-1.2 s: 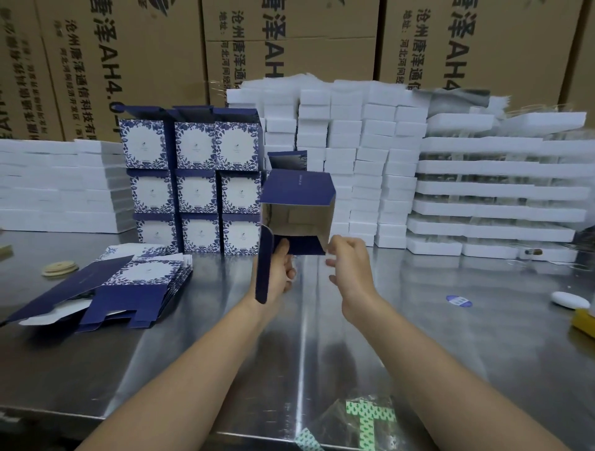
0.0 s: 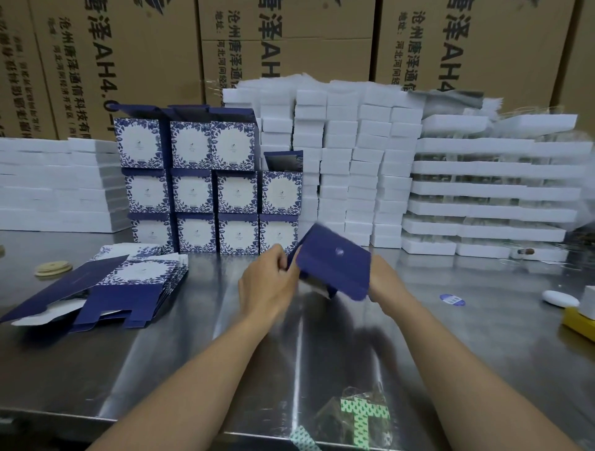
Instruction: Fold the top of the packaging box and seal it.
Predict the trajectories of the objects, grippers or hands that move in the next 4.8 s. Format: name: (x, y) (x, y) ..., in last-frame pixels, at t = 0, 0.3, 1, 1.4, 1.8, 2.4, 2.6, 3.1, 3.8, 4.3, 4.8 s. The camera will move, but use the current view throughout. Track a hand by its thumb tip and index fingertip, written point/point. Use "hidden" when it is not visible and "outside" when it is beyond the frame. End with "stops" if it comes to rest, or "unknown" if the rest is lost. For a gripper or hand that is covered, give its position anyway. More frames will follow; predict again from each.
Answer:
blue and white floral packaging box: (327, 262) (361, 221) (329, 212) (328, 213) (315, 211) (315, 247) (304, 253) (312, 273) stops
left hand: (298, 252)/(278, 270) (326, 262)/(302, 291) (308, 249)/(317, 271) (304, 251)/(298, 265) (302, 244)/(291, 264) (281, 249)/(270, 262) (275, 243)/(274, 255) (286, 242)/(282, 241) (312, 255)/(312, 251) (308, 255)/(306, 253) (297, 253)/(297, 246)
right hand: (354, 275)/(354, 278) (351, 248)/(346, 261) (322, 257)/(324, 275) (349, 246)/(347, 262) (332, 254)/(326, 260) (319, 279)/(334, 247) (321, 274)/(325, 244) (339, 240)/(348, 236) (318, 256)/(317, 252) (325, 253)/(323, 252) (332, 253)/(330, 251)

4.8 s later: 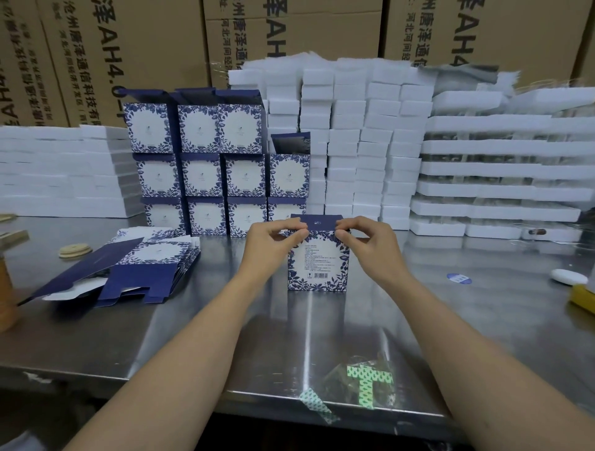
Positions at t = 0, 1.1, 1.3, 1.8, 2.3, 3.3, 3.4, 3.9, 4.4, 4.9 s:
blue and white floral packaging box: (318, 255) (317, 250) (317, 251) (317, 251) (315, 250) (303, 241) (304, 239) (301, 238) (296, 249) (302, 222)
left hand: (305, 233)/(305, 226) (305, 234)/(306, 217) (311, 229)/(309, 224) (316, 243)/(315, 237) (308, 236)/(309, 235) (303, 237)/(288, 216) (302, 235)/(292, 222) (289, 228)/(280, 214) (321, 217)/(331, 193) (313, 213)/(310, 193)
right hand: (339, 232)/(337, 231) (332, 241)/(327, 226) (331, 237)/(328, 226) (328, 242)/(329, 239) (334, 239)/(335, 241) (325, 257)/(331, 223) (329, 252)/(334, 228) (337, 250)/(327, 230) (289, 253)/(312, 189) (315, 232)/(326, 195)

